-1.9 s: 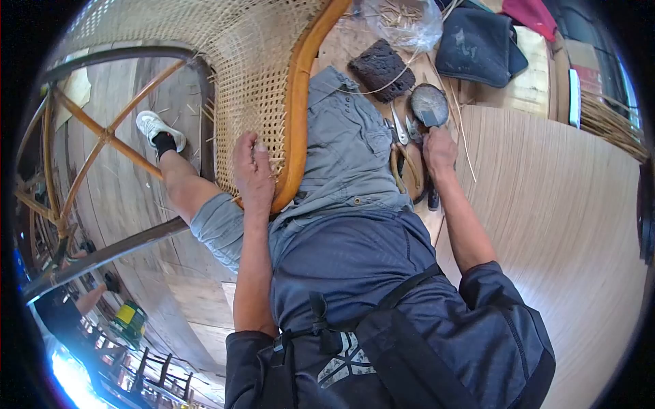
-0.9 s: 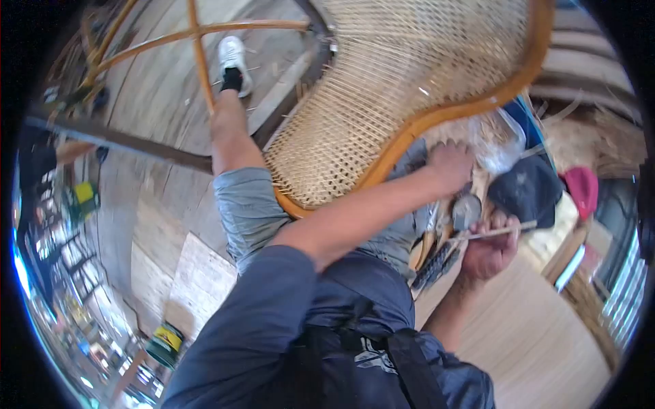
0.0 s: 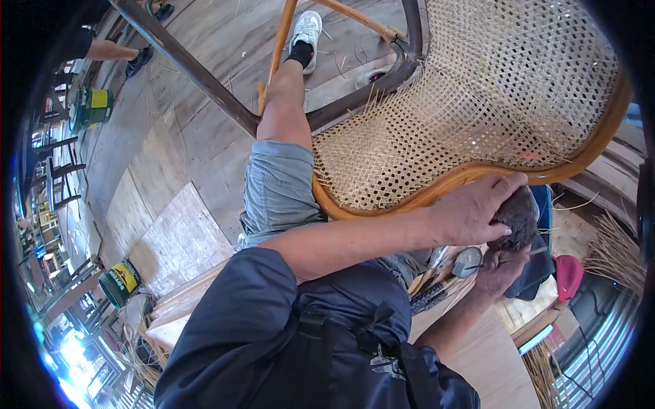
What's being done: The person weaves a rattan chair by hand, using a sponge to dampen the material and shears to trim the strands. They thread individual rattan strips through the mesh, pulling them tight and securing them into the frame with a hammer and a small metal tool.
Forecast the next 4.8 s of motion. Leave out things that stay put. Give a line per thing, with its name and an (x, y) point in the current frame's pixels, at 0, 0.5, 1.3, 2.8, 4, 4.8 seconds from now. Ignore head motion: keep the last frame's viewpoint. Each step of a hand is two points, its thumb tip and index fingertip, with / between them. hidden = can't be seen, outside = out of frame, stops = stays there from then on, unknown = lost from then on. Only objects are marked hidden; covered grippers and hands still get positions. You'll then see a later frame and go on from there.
dark sponge: (516, 217) (454, 194) (375, 116) (500, 82) (518, 78) (565, 73)
woven rattan chair: (461, 102) (461, 102) (461, 102) (425, 5) (458, 66) (477, 65)
short thin stick tool: (536, 251) (486, 161) (476, 236) hidden hidden hidden
left hand: (500, 234)/(517, 175) (422, 209)/(458, 153) (438, 123)/(416, 78) (451, 202)/(475, 191) stops
right hand: (527, 251)/(518, 232) (463, 170)/(460, 159) (470, 240)/(475, 239) (523, 90)/(519, 87) (536, 91)/(533, 87) (580, 76)/(579, 73)

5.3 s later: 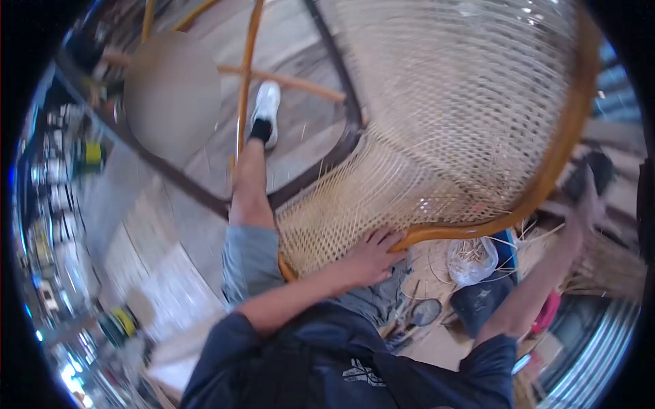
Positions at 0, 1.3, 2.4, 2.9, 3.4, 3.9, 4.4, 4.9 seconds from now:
dark sponge: (588, 176) (362, 121) (375, 190) (233, 277) (229, 269) hidden hidden hidden
woven rattan chair: (420, 164) (394, 168) (376, 190) (376, 190) (376, 190) (376, 190) (376, 190) (394, 195)
left hand: (387, 273)/(406, 253) (371, 268)/(391, 253) (336, 252)/(347, 213) (220, 306)/(224, 276) (228, 270)/(232, 275) (234, 253)/(231, 247) (313, 268)/(318, 249) (341, 287)/(339, 254)
right hand: (586, 169)/(590, 169) (353, 128)/(363, 117) (377, 199)/(388, 170) (267, 305)/(278, 249) (409, 246)/(409, 222) (416, 271)/(420, 258) (429, 308)/(431, 304) (423, 298)/(426, 294)

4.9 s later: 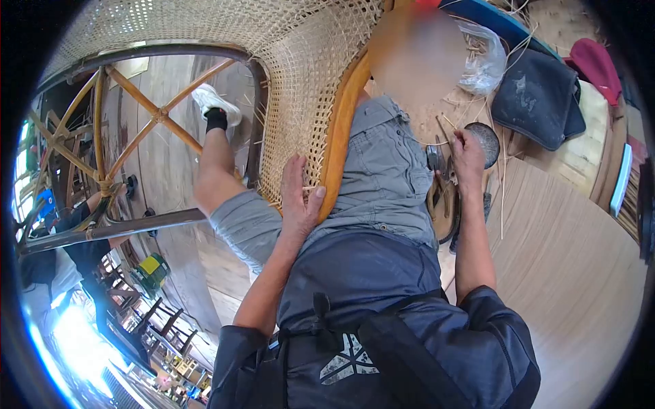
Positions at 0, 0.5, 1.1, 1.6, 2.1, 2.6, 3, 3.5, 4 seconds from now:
woven rattan chair: (297, 66) (292, 61) (292, 64) (292, 64) (292, 64) (298, 54) (296, 45) stops
long rattan strip: (435, 144) (441, 119) (320, 251) (178, 281) (412, 128) (545, 65) (405, 26) (380, 94) (324, 245)
left hand: (324, 188)/(301, 159) (302, 186)/(298, 161) (298, 262)/(297, 248) (126, 285)/(120, 275) (151, 256)/(96, 227) (322, 225)/(320, 204) (321, 215)/(319, 196) (333, 264)/(336, 243) (206, 259)/(203, 248)
right hand: (455, 137)/(457, 131) (417, 136)/(417, 128) (327, 241)/(321, 230) (331, 237)/(323, 227) unknown

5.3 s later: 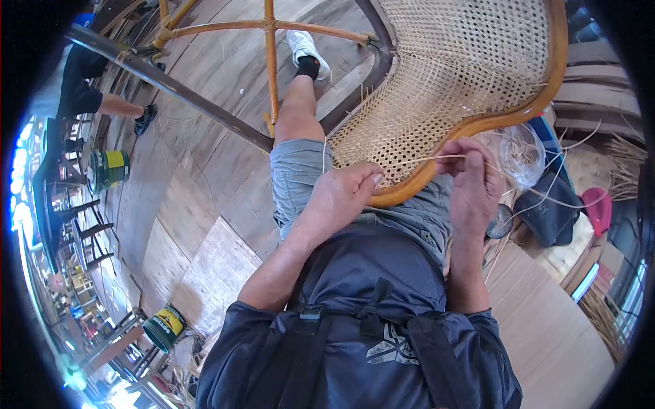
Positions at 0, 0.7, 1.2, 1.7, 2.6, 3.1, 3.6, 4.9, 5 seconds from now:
long rattan strip: (420, 161) (413, 162) (398, 228) (412, 219) (424, 230) (432, 212) (429, 221) (438, 145) (452, 153)
left hand: (378, 179)/(380, 174) (374, 168)/(373, 160) (350, 167)/(361, 145) (354, 171)/(367, 160) (377, 180)/(385, 168) (379, 173)/(379, 158) (381, 175)/(383, 170) (48, 214)/(48, 209) (46, 223)/(48, 217)
right hand: (468, 152)/(458, 143) (413, 157)/(404, 153) (368, 215)/(369, 210) (377, 207)/(377, 201) (381, 206)/(381, 198) (390, 197)/(392, 186) (393, 197)/(396, 190) (542, 158)/(538, 157) (529, 156)/(526, 154)

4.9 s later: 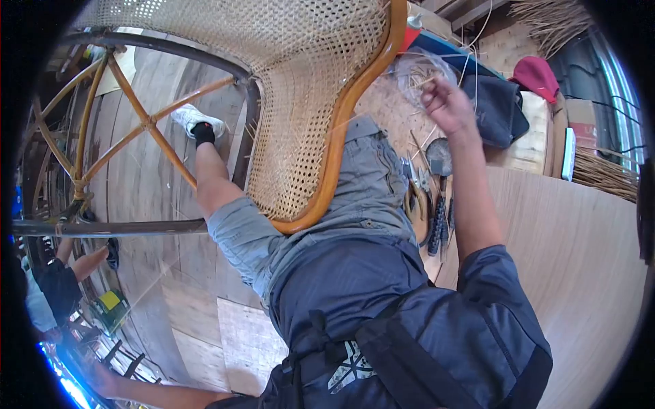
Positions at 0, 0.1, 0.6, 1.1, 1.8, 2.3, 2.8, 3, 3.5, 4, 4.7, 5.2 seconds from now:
long rattan strip: (307, 148) (331, 142) hidden hidden (363, 128) (361, 169) (314, 197) hidden hidden hidden hidden (376, 220)
black-handled shears: (420, 182) (420, 182) hidden hidden (417, 180) hidden hidden hidden (298, 227) hidden hidden (415, 210)
right hand: (438, 75)/(433, 76) (425, 81)/(422, 82) (393, 75)/(380, 59) (531, 20)/(523, 10) (424, 192)/(427, 188) (397, 189)/(394, 170) (245, 224)/(228, 198) (237, 249)/(217, 224) (235, 268)/(216, 242) (239, 273)/(220, 244) (390, 206)/(402, 186) (427, 200)/(437, 185)

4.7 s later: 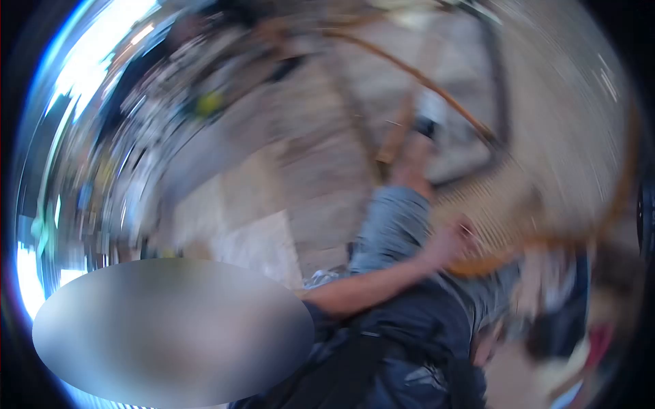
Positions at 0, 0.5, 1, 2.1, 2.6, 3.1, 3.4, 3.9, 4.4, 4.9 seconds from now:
dark sponge: (353, 251) (353, 251) (353, 251) (353, 251) (359, 249) (332, 197) (504, 240) (567, 293) (621, 247) (626, 245)
long rattan strip: hidden (474, 312) (538, 287) (575, 256) (556, 242) (530, 224) (526, 265) (555, 208) (630, 246) hidden
left hand: (472, 242)/(469, 235) (439, 259)/(439, 256) (500, 268)/(500, 268) (326, 214)/(323, 213) (365, 254)/(360, 259) (314, 206)/(327, 197) (497, 234)/(496, 225) (534, 283)/(560, 266) (636, 257)/(636, 224) (599, 94)/(565, 78)
right hand: (481, 315)/(495, 313) (496, 335)/(506, 334) (508, 346)/(509, 345) (573, 254)/(572, 250) (565, 265)/(563, 259) (505, 227)/(503, 225) (481, 246)/(482, 235) (543, 300)/(577, 245) (617, 262)/(635, 243) (632, 260)/(638, 243)

